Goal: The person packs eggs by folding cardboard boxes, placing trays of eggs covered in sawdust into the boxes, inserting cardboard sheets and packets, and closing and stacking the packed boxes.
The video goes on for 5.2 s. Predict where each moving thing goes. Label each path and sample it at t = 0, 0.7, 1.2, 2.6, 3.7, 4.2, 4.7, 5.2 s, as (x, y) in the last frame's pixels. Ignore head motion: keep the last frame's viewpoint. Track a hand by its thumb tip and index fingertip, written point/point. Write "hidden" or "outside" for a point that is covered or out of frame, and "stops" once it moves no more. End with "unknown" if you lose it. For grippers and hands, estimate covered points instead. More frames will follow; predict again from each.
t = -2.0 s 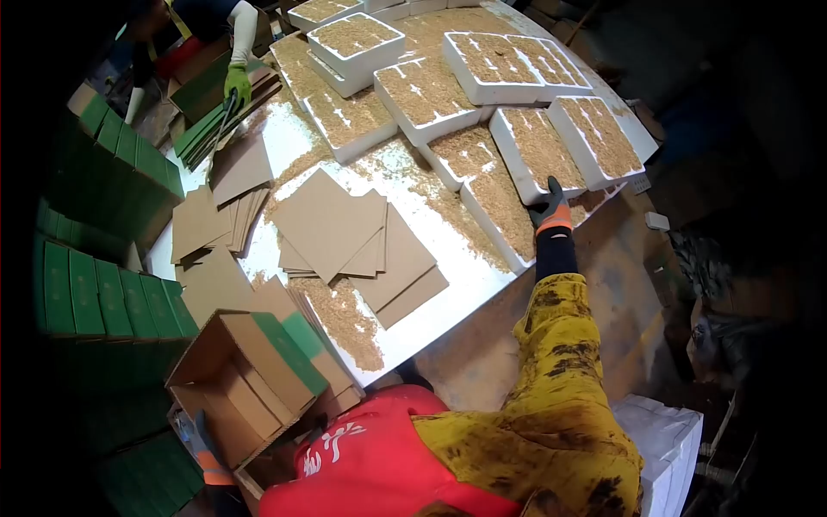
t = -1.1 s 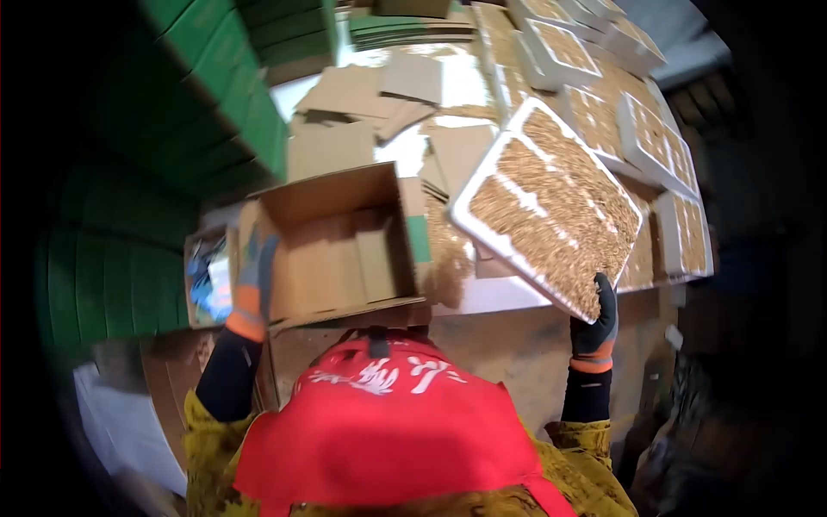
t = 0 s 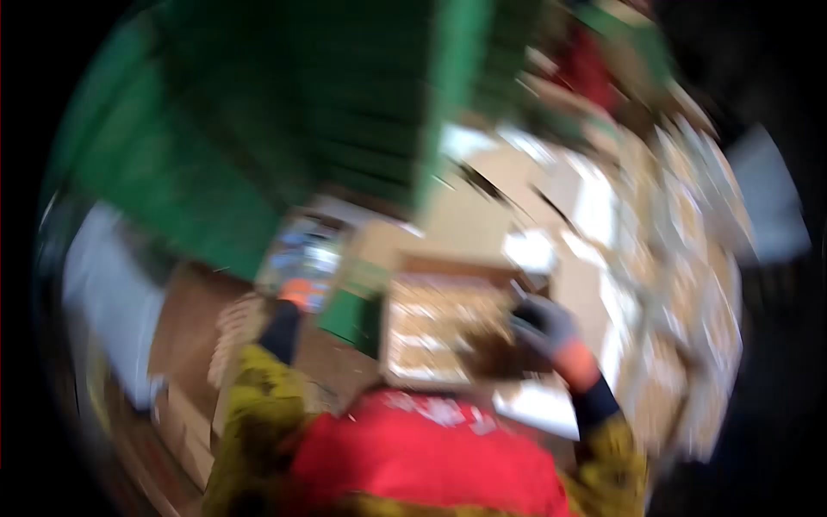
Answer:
green and brown cardboard box: (459, 317) (478, 363) (475, 367) (510, 322) hidden hidden hidden hidden
foam egg tray with sawdust: (446, 332) (454, 448) (454, 448) hidden hidden hidden hidden hidden
cardboard sheet: (581, 284) (581, 284) (601, 292) (504, 358) hidden hidden hidden hidden
tall stack of green boxes: (388, 90) (388, 90) (388, 90) (388, 90) outside outside (388, 67) (398, 57)
left hand: (319, 287)/(309, 287) (296, 308)/(290, 312) (436, 349)/(445, 332) (448, 398)/(412, 350) unknown
right hand: (515, 326)/(519, 316) (441, 394)/(439, 376) (618, 334)/(615, 315) (542, 369)/(548, 348) unknown

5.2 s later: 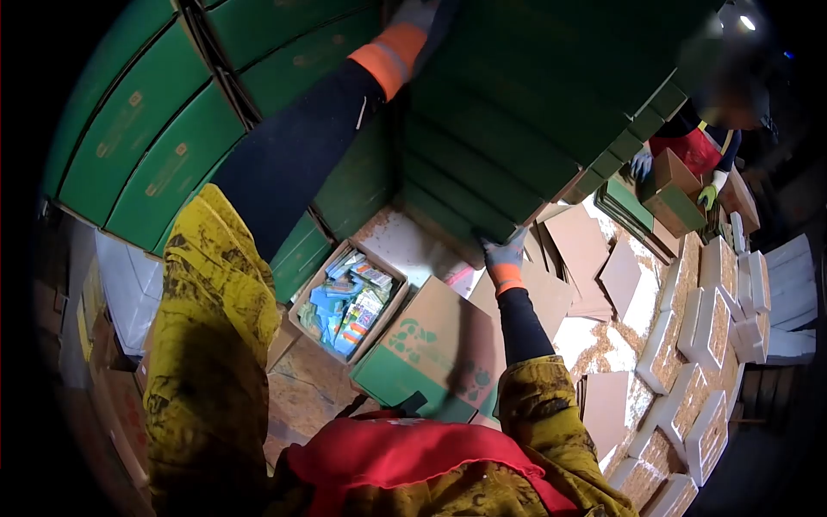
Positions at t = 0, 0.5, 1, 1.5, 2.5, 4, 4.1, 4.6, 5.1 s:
tall stack of green boxes: (517, 103) (487, 103) (480, 51) stops
stack of flattened boxes: (433, 355) (433, 355) (433, 355) (460, 386) (546, 415) outside stops
cardboard sheet: (540, 300) (540, 300) (556, 281) (578, 306) (603, 337) stops
green and brown cardboard box: hidden hidden (468, 344) (456, 398) (553, 416) (580, 472) (589, 475) (619, 458) (584, 480)
left hand: outside outside (505, 194)/(512, 152) (444, 405)/(435, 365) (532, 419)/(526, 387) (601, 504)/(596, 480) (602, 505)/(599, 480) (619, 504)/(611, 481) (608, 486)/(619, 475)
right hand: (479, 231)/(522, 212) (474, 208)/(527, 191) (522, 290)/(535, 259) (577, 396)/(598, 379) (600, 444)/(608, 438) outside/(632, 509) outside/(610, 503) (647, 499)/(658, 470) outside

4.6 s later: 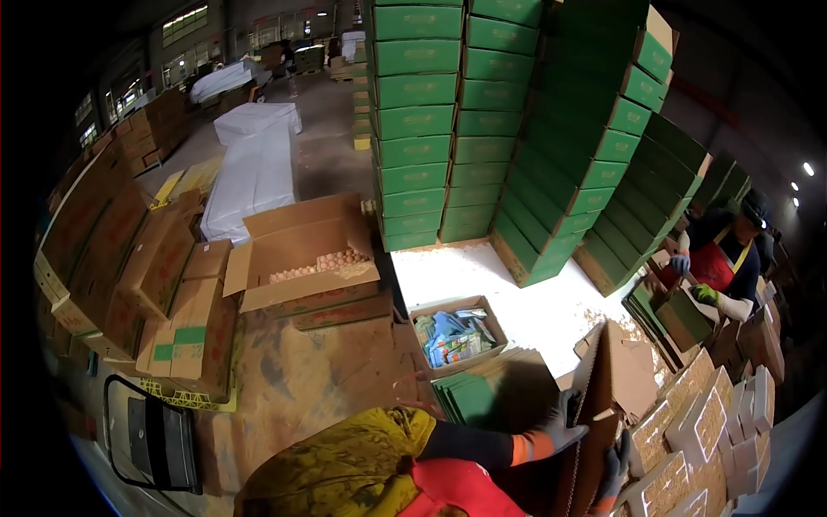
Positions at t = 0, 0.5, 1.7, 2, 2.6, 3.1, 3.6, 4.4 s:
green and brown cardboard box: (588, 427) (549, 434) (577, 393) (538, 402) (544, 396) (530, 396) (537, 436) (525, 437)
foam egg tray with sawdust: outside outside outside outside outside (618, 467) (547, 435) (523, 437)
left hand: (582, 429)/(579, 396) (575, 403)/(588, 394) (578, 317)/(585, 322) (585, 356)/(592, 341) (571, 351)/(577, 346) (573, 366)/(572, 351) (549, 347)/(557, 343) (496, 320)/(486, 307)
right hand: (612, 453)/(627, 432) (573, 510)/(581, 487) (637, 448)/(637, 437) (575, 487)/(588, 474) outside outside/(641, 513) (574, 465)/(586, 464) (608, 459)/(635, 463)

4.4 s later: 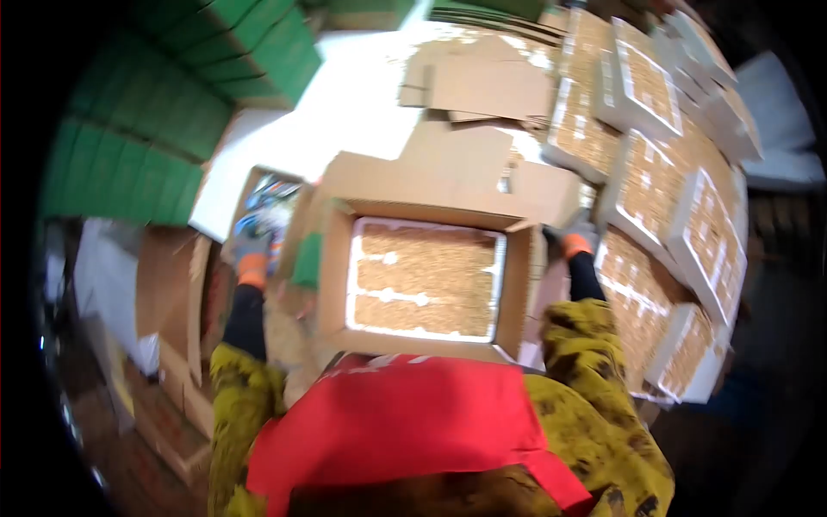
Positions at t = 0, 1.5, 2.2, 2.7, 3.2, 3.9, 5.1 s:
green and brown cardboard box: (426, 278) (426, 275) (440, 248) (355, 130) (331, 139) stops
cardboard sheet: (543, 194) (329, 130) stops
green and brown cardboard box: hidden hidden hidden (343, 275) (356, 280) (337, 399) (357, 366)
left hand: (269, 230)/(254, 229) (308, 297)/(313, 262) (311, 249)/(321, 220) (342, 265)/(313, 237) (336, 270)/(314, 243) (304, 351)/(313, 326) (342, 349)/(337, 317)
right hand: (542, 228)/(583, 210) (474, 330)/(462, 300) (464, 272)/(482, 235) (373, 145)/(395, 125) (476, 310)/(507, 292) (450, 441)/(540, 465) (389, 407)/(380, 387)

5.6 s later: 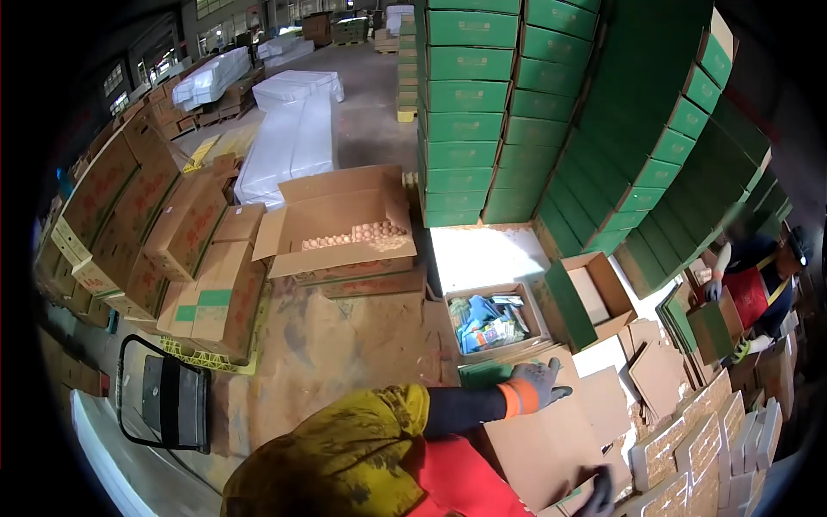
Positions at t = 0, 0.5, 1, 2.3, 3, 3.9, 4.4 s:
green and brown cardboard box: (549, 439) (608, 397) (597, 399) (569, 419) (569, 419) (575, 422) (546, 437)
foam egg tray with sawdust: outside outside outside (562, 412) (545, 422) hidden hidden
cardboard sheet: hidden (629, 450) (629, 450) (629, 450) (614, 463) (567, 421) (628, 264)
left hand: (568, 392)/(554, 365) (583, 339)/(593, 331) (585, 344)/(590, 339) (538, 306)/(538, 298) (528, 312)/(516, 293) (544, 379)/(554, 365) (531, 429)/(519, 392)
right hand: (600, 481)/(605, 468) (593, 467)/(602, 452) outside (594, 436)/(611, 442) (614, 471)/(639, 480) (564, 453)/(566, 440) (580, 485)/(591, 474)

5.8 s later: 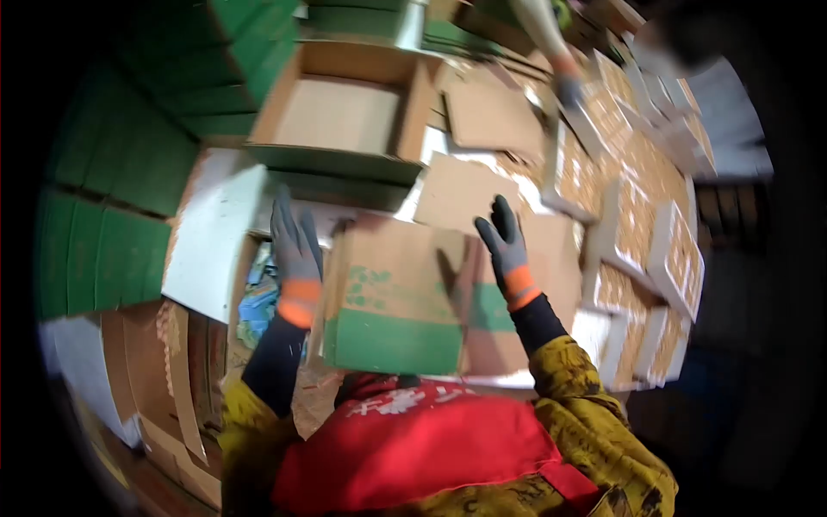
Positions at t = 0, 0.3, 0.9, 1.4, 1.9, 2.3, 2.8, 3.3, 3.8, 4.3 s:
green and brown cardboard box: (420, 297) (453, 294) (595, 314) (555, 396) (473, 386) (480, 478) (520, 416) (424, 294) (451, 312) (439, 311)
foam egg tray with sawdust: (669, 249) (669, 249) (669, 249) (669, 249) (669, 249) (669, 249) (669, 249) (669, 249) (696, 231) (695, 272)
left hand: (310, 214)/(294, 194) (429, 314)/(415, 273) (512, 375)/(517, 340) (523, 423)/(500, 404) (459, 374)/(450, 372) (453, 478)/(398, 490) (415, 440)/(411, 405) (371, 295)/(371, 273) (443, 310)/(415, 293) (407, 313)/(394, 297)
right hand: (485, 222)/(498, 203) (527, 306)/(546, 298) (663, 322)/(690, 299) (589, 451)/(609, 437) (536, 429)/(529, 407) (532, 447)/(550, 433) (605, 394)/(582, 375) (644, 352)/(647, 333) (691, 253)/(681, 255) (706, 315)/(705, 303)

